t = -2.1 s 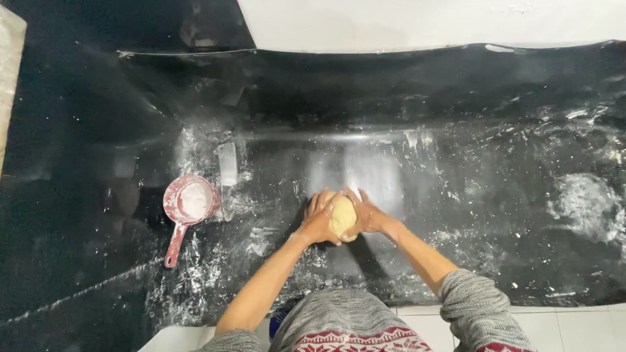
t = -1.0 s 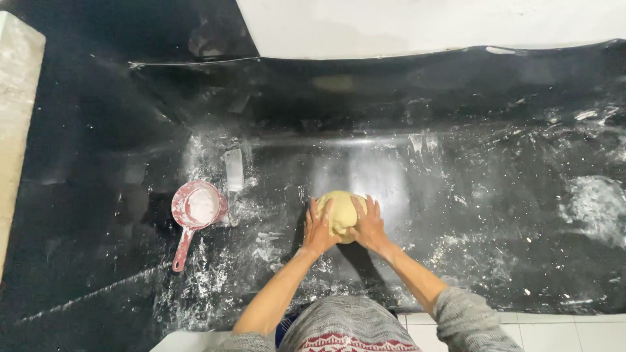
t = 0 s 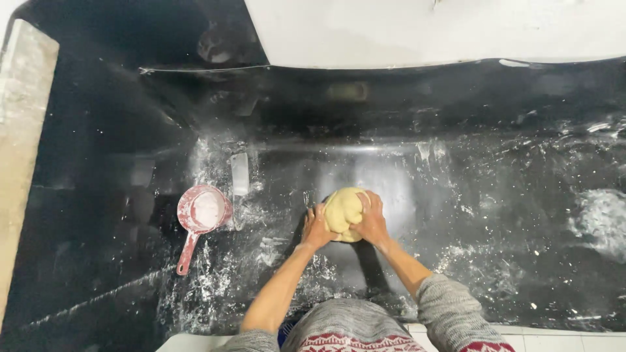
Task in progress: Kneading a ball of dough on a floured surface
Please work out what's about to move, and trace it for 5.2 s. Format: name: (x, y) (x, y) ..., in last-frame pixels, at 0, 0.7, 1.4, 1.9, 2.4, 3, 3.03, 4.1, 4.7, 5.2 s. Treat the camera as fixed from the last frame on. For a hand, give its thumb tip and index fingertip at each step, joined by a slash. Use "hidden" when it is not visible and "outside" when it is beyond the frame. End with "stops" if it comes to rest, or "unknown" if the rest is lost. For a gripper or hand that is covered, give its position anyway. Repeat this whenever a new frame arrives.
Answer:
yellow dough ball: (344, 214) (375, 214) (356, 204) (346, 224) (340, 209) (350, 222) (351, 219) (343, 212) (343, 221) (347, 209)
left hand: (339, 236)/(324, 208) (372, 239)/(359, 200) (359, 238)/(327, 188) (348, 248)/(340, 204) (344, 211)/(330, 183) (343, 241)/(337, 211) (344, 243)/(336, 209) (337, 228)/(325, 194) (333, 253)/(329, 203) (348, 227)/(343, 188)
right hand: (350, 226)/(357, 192) (367, 242)/(385, 196) (358, 230)/(363, 206) (340, 251)/(357, 207) (340, 216)/(346, 186) (350, 250)/(362, 217) (351, 249)/(367, 212) (343, 222)/(353, 185) (333, 238)/(352, 201) (338, 198)/(350, 181)

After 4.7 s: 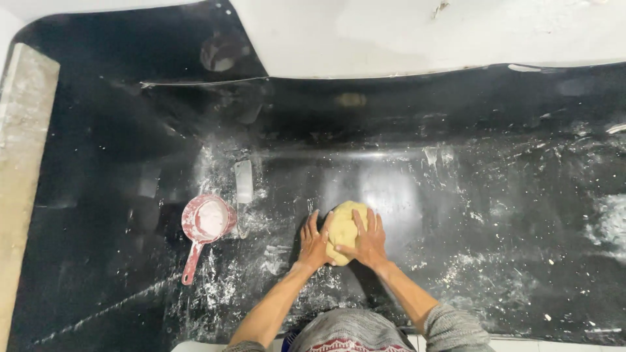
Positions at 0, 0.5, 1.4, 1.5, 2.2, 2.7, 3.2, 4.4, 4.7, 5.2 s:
yellow dough ball: (345, 232) (349, 218) (349, 216) (350, 213) (352, 233) (354, 223) (350, 220) (353, 221) (353, 229) (358, 209)
left hand: (335, 264)/(331, 213) (350, 236)/(345, 196) (343, 245)/(342, 195) (344, 239)/(341, 190) (343, 262)/(341, 237) (357, 242)/(335, 204) (348, 221)/(327, 206) (355, 233)/(335, 215) (348, 273)/(340, 233) (356, 231)/(355, 197)
right hand: (334, 249)/(354, 210) (340, 208)/(352, 190) (353, 248)/(356, 197) (354, 239)/(355, 191) (363, 262)/(365, 233) (355, 251)/(364, 202) (358, 233)/(360, 196) (361, 224)/(355, 200) (356, 262)/(359, 218) (360, 230)/(360, 190)

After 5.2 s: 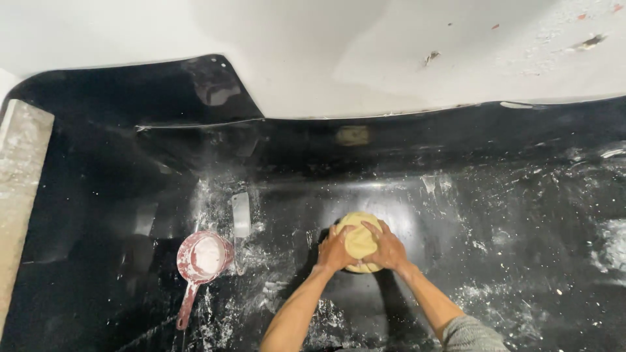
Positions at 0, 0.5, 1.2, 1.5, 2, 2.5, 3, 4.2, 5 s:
yellow dough ball: (360, 242) (355, 269) (348, 265) (346, 251) (352, 266) (350, 247) (353, 260) (345, 250) (336, 260)
left hand: (358, 265)/(357, 229) (354, 284)/(345, 253) (352, 268)/(331, 249) (347, 243)/(326, 238) (353, 289)/(332, 259) (357, 266)/(336, 224) (354, 281)/(338, 238) (341, 237)/(338, 223) (336, 227)/(335, 228)
right hand: (362, 264)/(361, 222) (364, 274)/(362, 254) (348, 301)/(353, 251) (348, 272)/(347, 226) (361, 296)/(363, 263) (355, 271)/(353, 225) (356, 282)/(365, 247) (349, 232)/(352, 225) (343, 247)/(341, 246)

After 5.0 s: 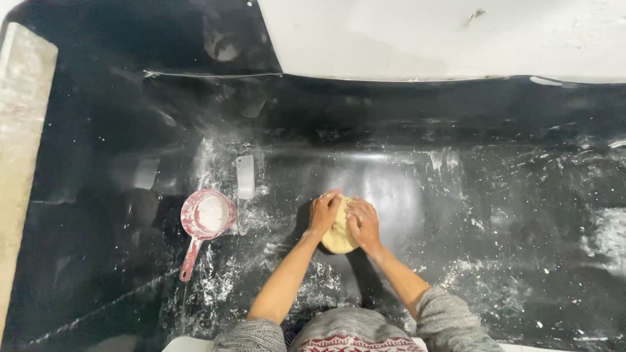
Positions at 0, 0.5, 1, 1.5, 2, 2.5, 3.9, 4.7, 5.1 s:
yellow dough ball: (340, 226) (351, 262) (343, 241) (342, 236) (355, 253) (345, 235) (350, 252) (343, 217) (349, 236)
left hand: (343, 194)/(340, 195) (348, 241)/(347, 238) (330, 205)/(332, 207) (338, 201)/(335, 201) (368, 269)/(350, 232) (350, 212)/(336, 201) (340, 282)/(345, 229) (339, 216)/(333, 191) (343, 234)/(331, 206)
right hand: (349, 213)/(347, 213) (353, 242)/(355, 234) (344, 208)/(345, 210) (344, 199)/(345, 203) (372, 252)/(382, 254) (356, 229)/(367, 225) (348, 266)/(352, 260) (338, 185)/(347, 188) (361, 208)/(366, 215)

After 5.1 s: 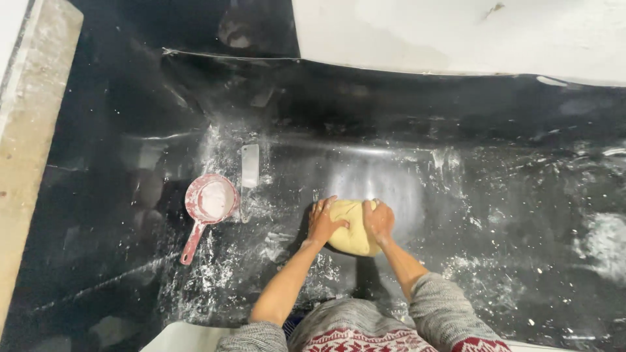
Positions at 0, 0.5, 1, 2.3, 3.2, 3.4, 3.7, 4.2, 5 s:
yellow dough ball: (353, 227) (348, 230) (342, 210) (346, 213) (342, 203) (348, 215) (359, 233) (368, 224) (369, 229)
left hand: (348, 225)/(336, 197) (351, 261)/(334, 214) (345, 215)/(332, 196) (340, 235)/(333, 192) (337, 209)/(325, 184) (339, 225)/(329, 195) (343, 253)/(344, 224) (375, 255)/(355, 213) (371, 256)/(356, 217)
right hand: (367, 199)/(371, 208) (346, 252)/(363, 233) (339, 192)/(355, 180) (336, 254)/(353, 205) (343, 218)/(353, 192) (349, 238)/(359, 212) (380, 239)/(378, 234) (363, 213)/(376, 200) (375, 220)/(382, 218)

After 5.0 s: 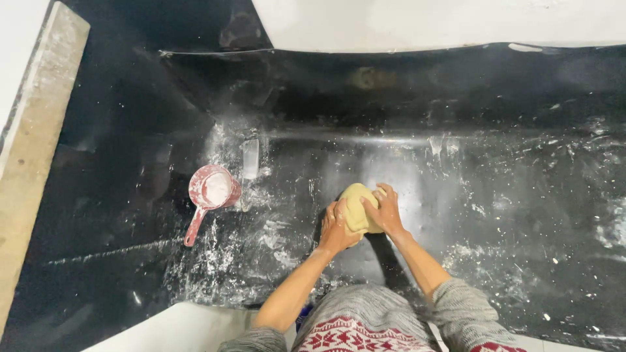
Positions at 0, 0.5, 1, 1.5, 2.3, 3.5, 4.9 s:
yellow dough ball: (358, 209) (362, 214) (361, 198) (357, 197) (347, 202) (354, 202) (355, 199)
left hand: (362, 237)/(345, 198) (372, 246)/(349, 197) (370, 212)/(337, 175) (361, 221)/(329, 180) (334, 181)/(329, 183) (353, 234)/(342, 188) (353, 220)/(342, 193)
right hand: (363, 199)/(372, 198) (352, 223)/(376, 187) (345, 180)/(364, 175) (356, 207)/(365, 185) (348, 180)/(356, 175) (353, 243)/(368, 194) (360, 223)/(372, 199)

